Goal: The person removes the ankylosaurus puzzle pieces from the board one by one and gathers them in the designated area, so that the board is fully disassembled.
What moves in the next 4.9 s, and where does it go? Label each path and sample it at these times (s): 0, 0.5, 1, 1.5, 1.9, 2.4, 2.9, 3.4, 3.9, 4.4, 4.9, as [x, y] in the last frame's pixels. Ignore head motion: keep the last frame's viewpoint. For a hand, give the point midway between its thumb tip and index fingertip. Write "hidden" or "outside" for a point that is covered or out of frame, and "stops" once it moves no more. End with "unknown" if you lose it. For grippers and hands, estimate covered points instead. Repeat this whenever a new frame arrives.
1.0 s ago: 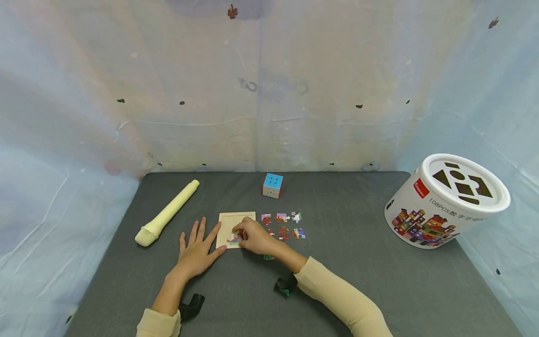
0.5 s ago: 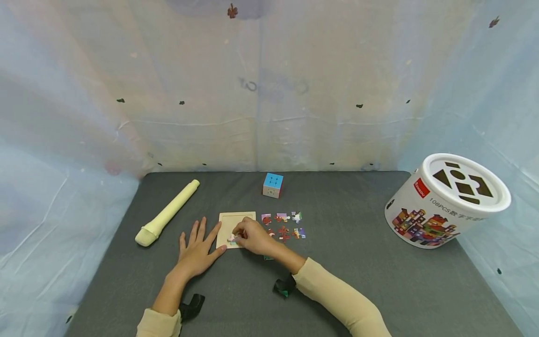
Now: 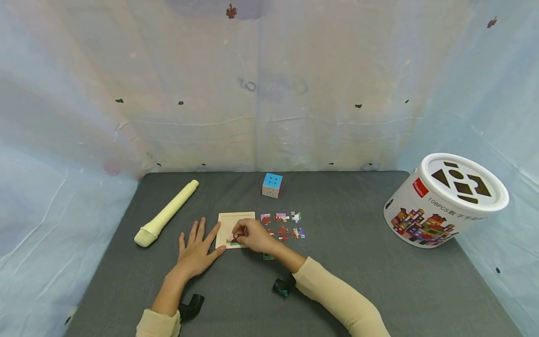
pink and red puzzle edge piece with green strip: [234, 240] [236, 240] [261, 242] [286, 250] stops
right hand: [231, 239] [234, 239] [258, 241] [282, 249] [280, 253] [279, 254] [279, 255] [273, 248] [246, 239] stops

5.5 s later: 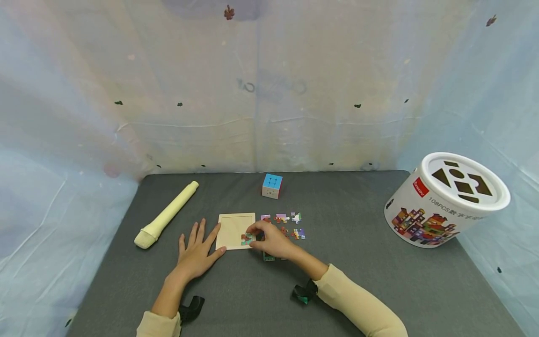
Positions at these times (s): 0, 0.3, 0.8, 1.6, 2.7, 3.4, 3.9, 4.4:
green and red puzzle corner piece: [247, 240] [246, 240] [246, 239] [245, 239] [286, 238] [304, 253] stops
right hand: [244, 240] [244, 239] [243, 237] [240, 239] [281, 237] [297, 250] stops

